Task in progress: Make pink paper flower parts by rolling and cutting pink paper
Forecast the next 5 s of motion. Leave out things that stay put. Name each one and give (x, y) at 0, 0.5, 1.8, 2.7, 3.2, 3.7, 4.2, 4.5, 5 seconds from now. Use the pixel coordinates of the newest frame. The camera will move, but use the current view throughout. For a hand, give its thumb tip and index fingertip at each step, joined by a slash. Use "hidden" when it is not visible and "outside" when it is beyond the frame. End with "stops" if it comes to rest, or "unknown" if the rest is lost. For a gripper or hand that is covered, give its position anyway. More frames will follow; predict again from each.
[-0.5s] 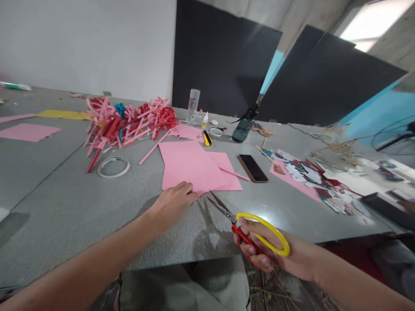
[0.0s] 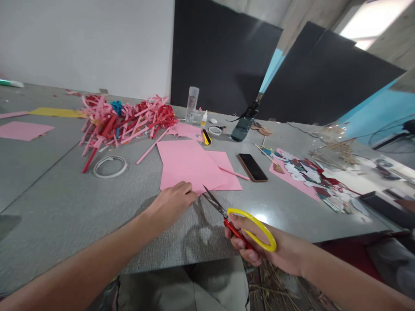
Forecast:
scissors with yellow and red handles: (233, 219) (232, 218) (228, 218) (226, 218) (227, 219) (227, 221) (224, 219) (226, 220) (228, 221)
right hand: (232, 215)/(231, 236) (232, 214)/(233, 236) (224, 214)/(227, 233) (222, 223)/(223, 233) (224, 217)/(224, 233) (220, 221)/(225, 234) (219, 224)/(227, 235) (220, 226)/(230, 236) (220, 234)/(231, 236)

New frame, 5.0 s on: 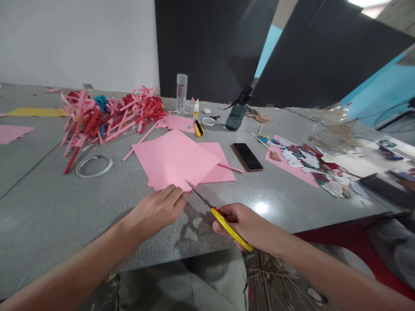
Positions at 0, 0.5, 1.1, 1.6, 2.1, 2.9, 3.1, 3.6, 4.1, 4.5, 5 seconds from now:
scissors with yellow and red handles: (217, 214) (216, 213) (217, 212) (215, 211) (213, 212) (214, 211) (212, 210) (211, 209) (210, 208) (208, 207) (214, 208)
pink paper sheet: (176, 159) (180, 159) (180, 159) (183, 159) (181, 160) (186, 167) (184, 169) (183, 170) (182, 171) (181, 171) (180, 174)
left hand: (177, 199)/(181, 200) (180, 201)/(187, 199) (182, 202)/(188, 199) (184, 205)/(188, 202) (185, 204)/(189, 202) (188, 211)/(194, 206) (189, 211)/(193, 206) (188, 211)/(192, 207) (189, 212)/(193, 208) (189, 212)/(192, 211) (188, 217)/(197, 213)
right hand: (209, 228)/(221, 229) (210, 225)/(220, 229) (209, 227)/(221, 228) (208, 227)/(221, 226) (209, 220)/(214, 228) (207, 226)/(217, 226) (206, 224)/(218, 226) (206, 215)/(214, 227) (206, 225)/(215, 224) (202, 217)/(217, 223) (209, 216)/(221, 225)

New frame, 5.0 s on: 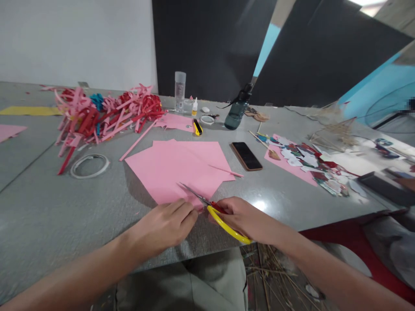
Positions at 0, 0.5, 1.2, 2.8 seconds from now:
left hand: (187, 218)/(196, 213) (190, 217)/(196, 212) (193, 221)/(194, 220) (194, 229)/(198, 225)
right hand: (209, 217)/(221, 225) (214, 213)/(223, 221) (211, 228)/(222, 222) unknown

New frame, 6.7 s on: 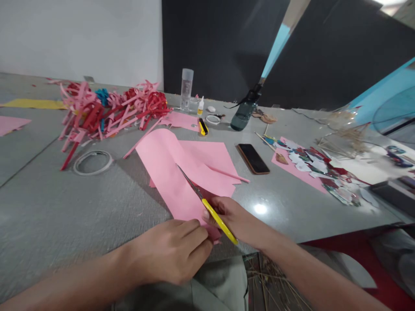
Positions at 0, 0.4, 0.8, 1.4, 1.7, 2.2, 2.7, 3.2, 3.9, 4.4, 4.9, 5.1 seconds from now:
scissors with yellow and red handles: (206, 204) (204, 199) (202, 194) (202, 195) (205, 193) (188, 203) (173, 208) (184, 182) (186, 170) (181, 167) stops
pink paper sheet: (175, 173) (173, 173) (170, 174) (167, 176) (171, 178) (157, 202) (145, 212) (157, 183) (163, 174) (166, 168) (162, 168) (160, 169)
short pink paper roll: (211, 243) (215, 248) (218, 255) (218, 257) (218, 255) (210, 275) (201, 268) (183, 244) (164, 220) stops
left hand: (204, 246)/(207, 245) (208, 251)/(209, 248) (210, 258)/(209, 256) (209, 262)/(211, 256) (210, 261)/(211, 258) (195, 276)/(202, 276) (197, 267)/(206, 266) (180, 243)/(192, 222) (157, 152)/(143, 132) (157, 147)/(155, 145) (161, 148)/(158, 144) (160, 149)/(157, 145)
right hand: (200, 218)/(211, 223) (197, 215)/(209, 216) (193, 208)/(210, 206) (189, 205)/(206, 210) (193, 200)/(208, 208) (181, 203)/(200, 224) (162, 208)/(188, 225) (174, 178)/(185, 201) (181, 163)/(184, 186) (173, 162)/(177, 183) (175, 158)/(179, 180) (178, 152)/(183, 179)

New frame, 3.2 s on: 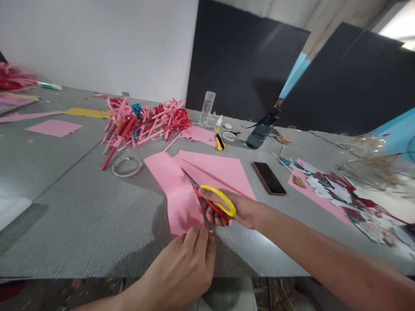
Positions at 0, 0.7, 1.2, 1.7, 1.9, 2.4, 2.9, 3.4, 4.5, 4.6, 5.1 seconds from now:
scissors with yellow and red handles: (206, 194) (207, 183) (203, 180) (203, 178) (205, 177) (202, 176) (205, 175) stops
pink paper sheet: (181, 192) (186, 184) (187, 179) (184, 179) (182, 179) (181, 178) (183, 177) (185, 178) (188, 177) stops
short pink paper roll: (211, 251) (192, 228) stops
left hand: (200, 252)/(211, 233) (183, 164)/(174, 146) (182, 159)/(179, 156) (186, 161)/(182, 156) (185, 161)/(180, 157) (185, 162)/(182, 159) (191, 164)/(187, 158) (191, 165)/(188, 158) (186, 161)/(185, 159) (184, 160)/(183, 159) (184, 161)/(182, 164)
right hand: (199, 190)/(205, 212) (203, 176)/(204, 197) (197, 174)/(198, 194) (201, 171)/(201, 191) (204, 167)/(205, 192) (199, 167)/(201, 190) (200, 170)/(209, 189) (206, 171)/(212, 195) (205, 175)/(210, 191) (205, 175)/(209, 190) (203, 178)/(204, 189)

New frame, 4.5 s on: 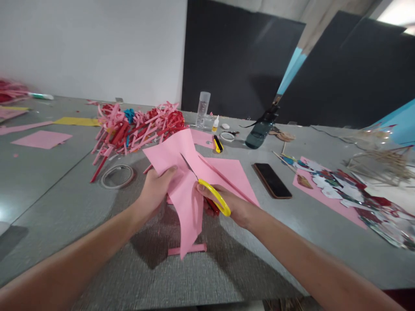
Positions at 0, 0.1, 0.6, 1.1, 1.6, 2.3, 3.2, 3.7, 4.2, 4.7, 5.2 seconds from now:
scissors with yellow and red handles: (203, 185) (203, 185) (203, 186) (202, 188) (202, 189) (203, 183) (194, 180) (192, 180) (193, 179) (194, 181) (196, 182)
pink paper sheet: (182, 186) (183, 188) (183, 188) (182, 191) (182, 194) (187, 199) (182, 193) (183, 192) (186, 200) (186, 201) (188, 208)
left hand: (179, 168)/(178, 166) (177, 167)/(177, 166) (177, 169)/(176, 171) (177, 169)/(176, 170) (175, 170)/(174, 174) (182, 172)/(181, 173) (166, 156)/(166, 159) (168, 156)/(164, 163) (172, 159)/(170, 159) (173, 162)/(170, 166) (174, 162)/(171, 166)
right hand: (199, 185)/(206, 201) (199, 185)/(206, 201) (197, 189)/(200, 199) (195, 193)/(197, 201) (195, 194)/(203, 203) (198, 190)/(204, 195) (189, 183)/(195, 191) (183, 188)/(190, 190) (181, 191)/(192, 189) (182, 188)/(192, 195) (186, 189)/(197, 197)

